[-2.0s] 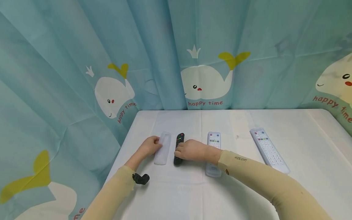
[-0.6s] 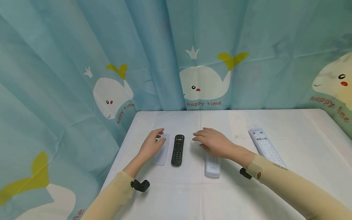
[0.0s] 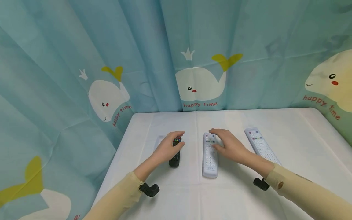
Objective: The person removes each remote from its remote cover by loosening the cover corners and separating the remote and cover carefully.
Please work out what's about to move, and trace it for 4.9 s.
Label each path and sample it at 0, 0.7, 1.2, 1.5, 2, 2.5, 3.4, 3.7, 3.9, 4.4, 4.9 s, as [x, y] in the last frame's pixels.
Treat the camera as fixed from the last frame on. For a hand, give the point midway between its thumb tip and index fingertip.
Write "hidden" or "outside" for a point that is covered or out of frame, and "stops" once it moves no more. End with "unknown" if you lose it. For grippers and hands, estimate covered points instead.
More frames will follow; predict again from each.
white remote control: [210, 155] [210, 155] [210, 155] [210, 155] [210, 155] [211, 155] [209, 145] [208, 141] [207, 137] [208, 132] [208, 133]
large translucent remote cover: [210, 156] [210, 156] [210, 156] [210, 156] [210, 155] [211, 156] [209, 146] [208, 142] [207, 138] [208, 133] [208, 135]
left hand: [184, 137] [201, 149] [201, 153] [203, 153] [205, 154] [206, 155] [204, 145] [204, 138] [203, 135] stops
right hand: [212, 139] [221, 142] [220, 150] [218, 151] [217, 152] [217, 152] [214, 141] [212, 137] [212, 135] stops

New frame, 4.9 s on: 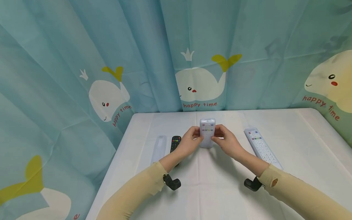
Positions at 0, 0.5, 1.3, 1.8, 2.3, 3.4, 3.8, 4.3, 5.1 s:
white remote control: [207, 133] [206, 137] [206, 155] [206, 152] [207, 143] stops
large translucent remote cover: [207, 134] [206, 138] [206, 155] [206, 153] [207, 144] stops
left hand: [203, 133] [199, 135] [203, 154] [202, 147] [202, 138] [203, 127] stops
right hand: [212, 133] [211, 138] [213, 151] [212, 148] [211, 141] [213, 129] [211, 122] [212, 123] [214, 122]

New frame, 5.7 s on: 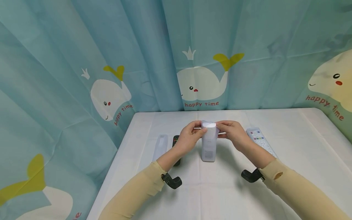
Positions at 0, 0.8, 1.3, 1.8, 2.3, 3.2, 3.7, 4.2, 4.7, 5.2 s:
left hand: [206, 125] [205, 126] [206, 126] [205, 125] [203, 125] [202, 128] [203, 130] [203, 132] [203, 135] [204, 140]
right hand: [215, 125] [214, 126] [215, 127] [213, 129] [212, 128] [212, 129] [214, 128] [218, 129] [217, 134] [218, 142]

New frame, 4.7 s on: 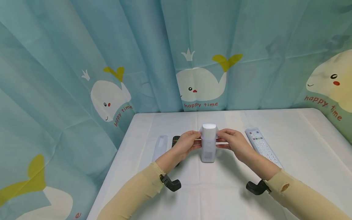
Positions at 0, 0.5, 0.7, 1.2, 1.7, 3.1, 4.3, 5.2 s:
right hand: [216, 134] [217, 142] [217, 144] [218, 141] [217, 138] [218, 145] [206, 123] [207, 121]

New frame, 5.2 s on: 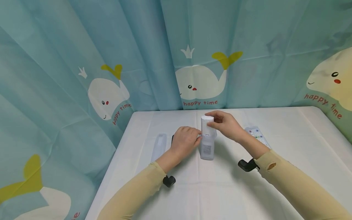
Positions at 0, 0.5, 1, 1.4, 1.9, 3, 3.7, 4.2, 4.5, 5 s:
left hand: [200, 135] [199, 135] [199, 137] [199, 139] [198, 142] [211, 135] [213, 142] [197, 140] stops

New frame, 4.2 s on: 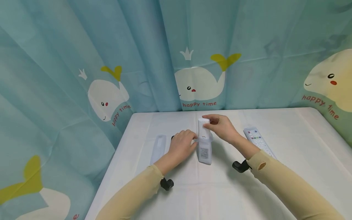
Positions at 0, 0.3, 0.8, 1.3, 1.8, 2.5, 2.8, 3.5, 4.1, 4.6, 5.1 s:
left hand: [197, 141] [197, 140] [197, 143] [197, 146] [209, 141] [210, 139] [211, 138] [210, 145] [197, 144] [198, 146] [197, 151]

